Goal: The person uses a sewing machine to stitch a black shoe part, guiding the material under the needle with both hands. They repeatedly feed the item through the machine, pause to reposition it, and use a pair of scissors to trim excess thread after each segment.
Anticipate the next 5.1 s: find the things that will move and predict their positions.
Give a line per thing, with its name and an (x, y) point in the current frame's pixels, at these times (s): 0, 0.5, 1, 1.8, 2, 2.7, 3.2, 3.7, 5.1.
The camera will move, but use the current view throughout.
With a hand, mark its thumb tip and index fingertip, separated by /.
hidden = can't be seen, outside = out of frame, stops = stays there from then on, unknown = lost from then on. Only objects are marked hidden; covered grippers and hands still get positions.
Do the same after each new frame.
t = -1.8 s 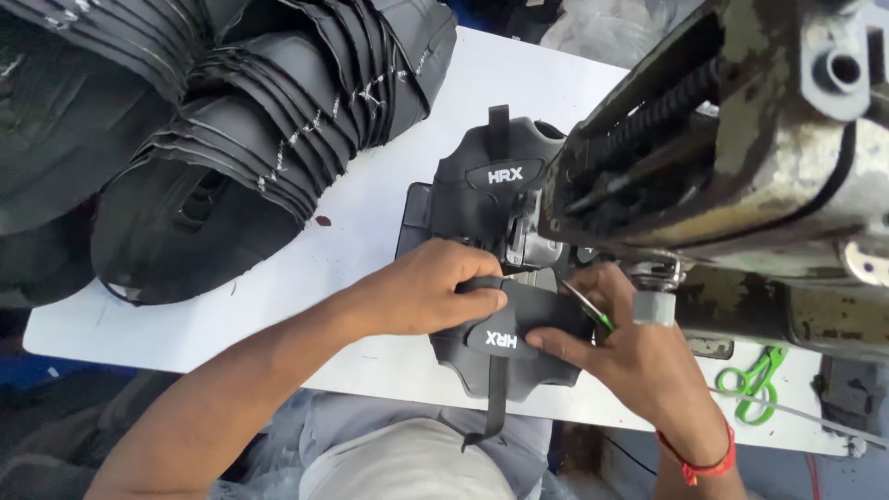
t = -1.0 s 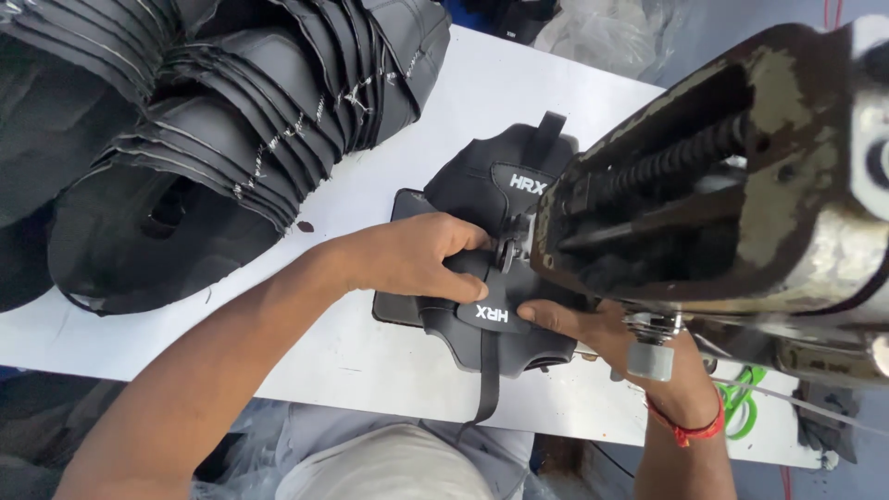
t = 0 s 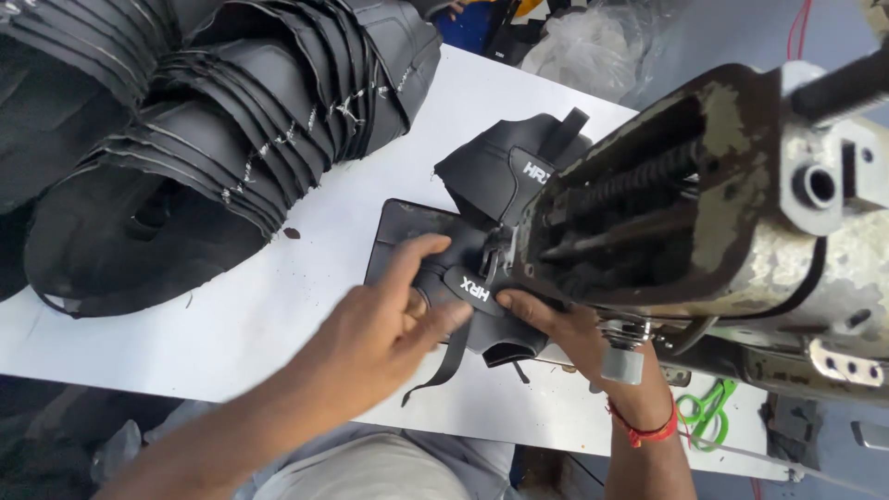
black HRX shoe upper: (506, 165) (506, 165) (506, 165) (506, 165) (506, 165) (432, 190) (412, 214) (412, 183) hidden
black HRX shoe upper: (479, 303) (483, 296) (473, 280) (472, 256) (468, 249) (460, 292) (433, 284) (413, 283) (458, 302)
green-handled thread snips: hidden (566, 313) (556, 310) hidden hidden hidden hidden hidden (531, 302)
left hand: (459, 314)/(444, 247) (467, 280)/(460, 226) (469, 265)/(478, 217) (464, 255)/(441, 215) (459, 258)/(445, 221) (407, 217)/(387, 200) (370, 241)/(346, 238) (356, 235)/(302, 229) (457, 276)/(459, 266)
right hand: (506, 302)/(516, 281) (529, 307)/(541, 288) (536, 302)/(535, 282) (567, 242)/(574, 220) (568, 241)/(576, 219) (612, 322)/(596, 305) (417, 290)/(473, 294) (390, 251)/(439, 259) (482, 313)/(502, 305)

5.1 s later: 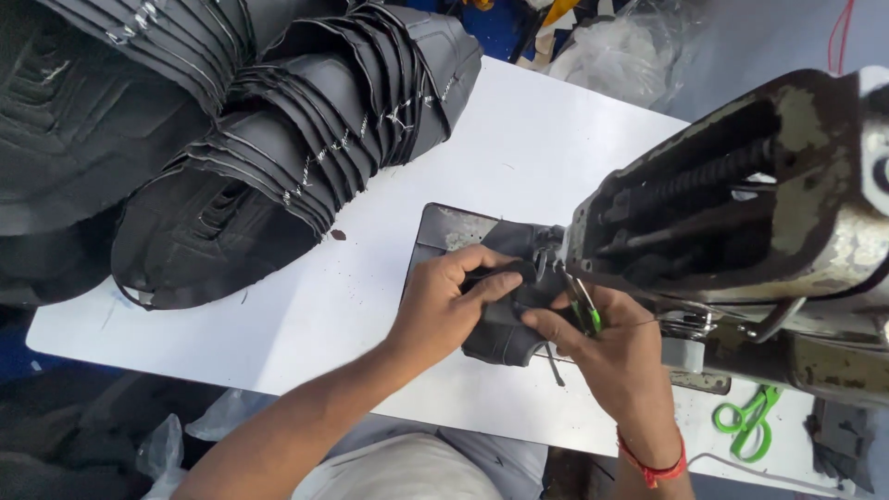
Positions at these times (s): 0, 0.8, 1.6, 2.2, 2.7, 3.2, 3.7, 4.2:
green-handled thread snips: (586, 307) (597, 309) (594, 307) (620, 320) (619, 311) (617, 309) (604, 309) (603, 304)
left hand: (516, 279)/(516, 270) (523, 303)/(517, 268) (522, 297)/(515, 269) (522, 291)/(508, 260) (524, 297)/(509, 262) (520, 293)/(506, 259) (494, 265)/(514, 270) (514, 279)/(507, 278)
right hand: (537, 316)/(556, 309) (561, 303)/(566, 300) (549, 302)/(552, 311) (610, 297)/(583, 315) (575, 302)/(572, 294) (573, 298)/(575, 316) (554, 300)/(559, 295) (554, 294)/(551, 302)

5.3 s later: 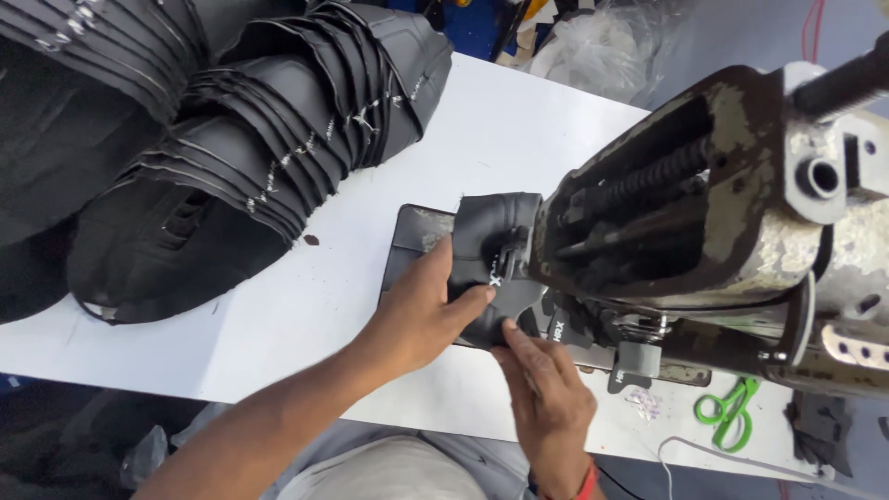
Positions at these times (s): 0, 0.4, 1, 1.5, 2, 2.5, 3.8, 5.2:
black HRX shoe upper: (493, 264) (495, 251) (486, 237) (495, 233) (480, 255) (464, 284) (488, 296) (507, 212)
left hand: (496, 289)/(480, 250) (500, 278)/(490, 235) (495, 269)/(479, 230) (502, 258)/(497, 199) (466, 263)/(454, 293) (476, 334)/(491, 380) (490, 307)/(509, 251) (539, 208)/(555, 199)
right hand: (497, 352)/(510, 323) (504, 336)/(512, 306) (533, 308)/(537, 288) (529, 300)/(535, 280) (569, 312)/(585, 295) (541, 339)/(530, 297) (561, 323)/(542, 290) (553, 347)/(546, 319)

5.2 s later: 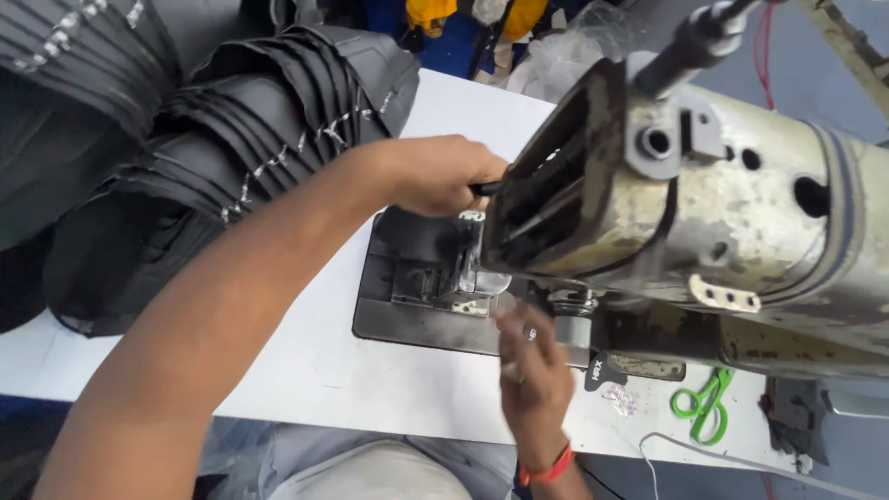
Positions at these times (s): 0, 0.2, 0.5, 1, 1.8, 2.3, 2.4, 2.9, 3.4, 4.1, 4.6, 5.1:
black HRX shoe upper: (465, 219) (481, 216) (482, 250) (421, 321) stops
black HRX shoe upper: (49, 160) (49, 160) (49, 160) (49, 160) (11, 164) (51, 360) (234, 408) (373, 378) (448, 477) (498, 424) (489, 412) (480, 407)
green-handled thread snips: hidden hidden hidden hidden (509, 376) (512, 378) (515, 375) (529, 380) outside (646, 482) (552, 448) (547, 441)
small black HRX logo patch: hidden hidden hidden hidden (487, 360) (491, 356) (493, 355) (504, 358) (524, 386) (567, 445) (481, 441) (477, 432)
left hand: (484, 211)/(499, 203) (494, 186)/(491, 176) (501, 211)/(495, 164) outside outside (7, 340)/outside (155, 354)/(145, 319) (428, 459)/(415, 410) outside (479, 464)/(467, 397) (464, 429)/(467, 400) (479, 419)/(472, 392)
right hand: (506, 342)/(496, 314) (514, 375)/(506, 345) (559, 318)/(557, 312) (573, 332)/(579, 314) (489, 369)/(485, 371) (493, 367)/(486, 371) (495, 366)/(485, 375) (510, 367)/(501, 369) outside (585, 456)/(587, 432) (498, 436)/(508, 424) (500, 425)/(508, 419)

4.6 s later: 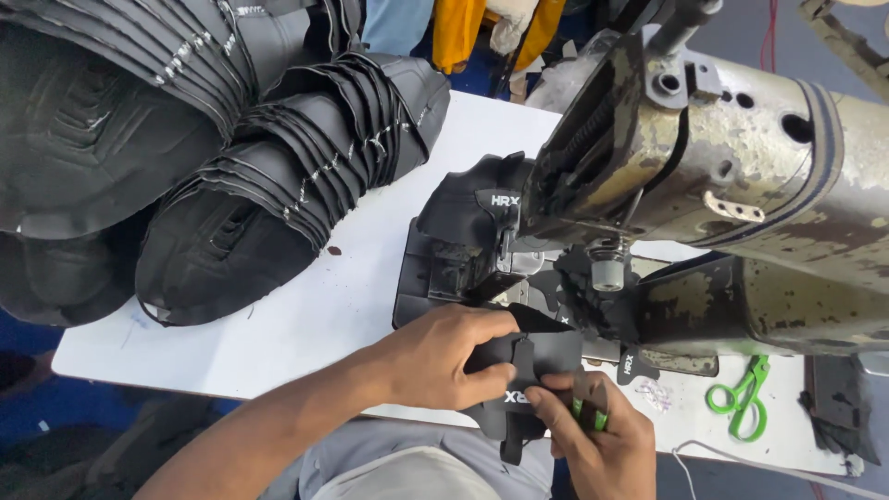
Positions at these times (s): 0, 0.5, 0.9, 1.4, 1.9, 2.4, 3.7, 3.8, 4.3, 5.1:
black HRX shoe upper: (525, 382) (518, 378) (511, 378) (507, 375) (504, 377) (500, 377) (490, 355) (492, 339) (488, 290) (497, 272)
green-handled thread snips: (589, 406) (584, 398) (583, 349) (578, 345) (574, 346) (572, 347) (562, 326) (564, 309) (561, 268) (560, 267)
small black HRX logo patch: (522, 396) (518, 387) (514, 382) (510, 379) (506, 380) (503, 381) (488, 353) (488, 336) (484, 286) (491, 266)
left hand: (508, 376)/(509, 353) (522, 365)/(512, 348) (518, 359)/(506, 344) (513, 357)/(508, 345) (508, 360)/(503, 347) (505, 362)/(502, 346) (489, 326)/(483, 320) (488, 309)/(485, 306) (484, 259)/(485, 264) (482, 250)/(493, 247)
right hand: (537, 397)/(545, 387) (538, 386)/(545, 381) (538, 365)/(549, 318) (528, 373)/(548, 338) (525, 375)/(547, 342) (520, 372)/(539, 344) (512, 351)/(544, 309) (512, 335)/(549, 292) (511, 284)/(526, 261) (515, 270)/(528, 243)

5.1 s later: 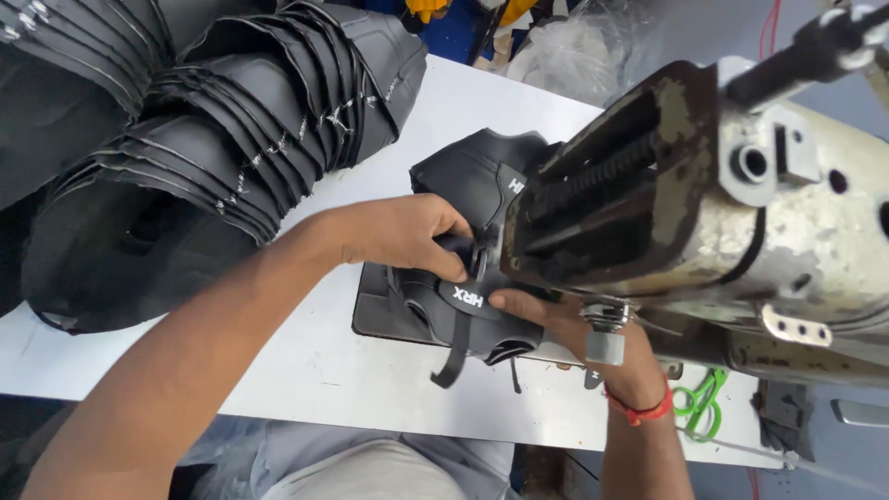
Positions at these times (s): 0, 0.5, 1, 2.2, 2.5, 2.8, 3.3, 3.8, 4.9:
black HRX shoe upper: (479, 174) (479, 174) (479, 174) (479, 174) (479, 174) (479, 174) (479, 174) (363, 295) (362, 235)
black HRX shoe upper: (475, 303) (464, 294) (470, 300) (456, 282) (460, 286) (462, 286) (454, 299) (461, 335) (444, 365)
green-handled thread snips: (547, 302) (547, 303) (556, 305) (544, 344) (540, 355) (566, 329) (582, 331) hidden hidden
small black HRX logo patch: (468, 297) (466, 287) (461, 287) (449, 258) (456, 262) (458, 269) (461, 272) (469, 311) hidden
left hand: (459, 280)/(472, 269) (417, 255)/(420, 211) (468, 300)/(449, 253) (454, 270)/(429, 228) (460, 271)/(440, 228) (456, 285)/(444, 244) (465, 241)/(453, 252) (381, 295)/(319, 259) (353, 308)/(339, 294)
right hand: (496, 303)/(512, 269) (497, 313)/(506, 273) (503, 295)/(512, 281) (535, 292)/(535, 274) (504, 323)/(520, 302) (524, 305)/(532, 291) (548, 305)/(553, 288) (611, 381)/(585, 347) (419, 304)/(460, 300)

